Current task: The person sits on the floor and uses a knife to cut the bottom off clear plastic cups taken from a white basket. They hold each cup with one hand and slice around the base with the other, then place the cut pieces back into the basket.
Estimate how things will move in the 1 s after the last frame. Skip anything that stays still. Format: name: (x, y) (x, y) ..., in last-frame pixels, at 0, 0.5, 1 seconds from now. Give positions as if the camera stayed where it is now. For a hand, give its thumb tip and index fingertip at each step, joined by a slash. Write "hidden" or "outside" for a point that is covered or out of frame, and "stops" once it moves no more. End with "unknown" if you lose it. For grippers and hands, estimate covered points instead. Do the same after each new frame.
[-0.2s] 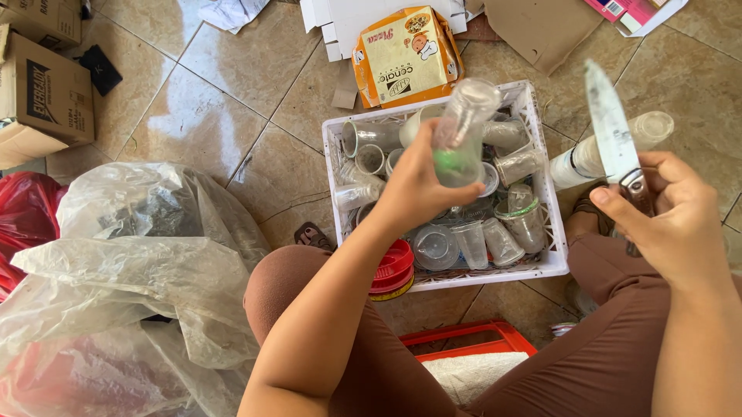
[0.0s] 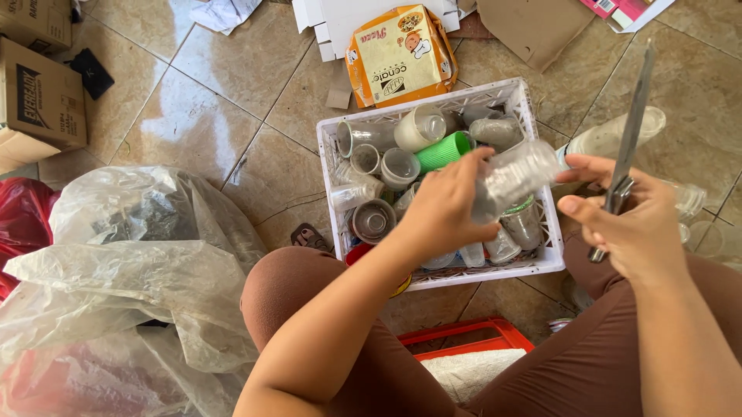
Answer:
clear plastic cup: (516, 180) (530, 198) (525, 201)
knife with steel blade: (626, 156) (571, 173) (571, 170)
left hand: (491, 230)/(489, 149) (500, 238)/(503, 163) (493, 243)/(501, 164)
right hand: (570, 202)/(572, 162) (530, 215)/(545, 179) (532, 211)/(551, 204)

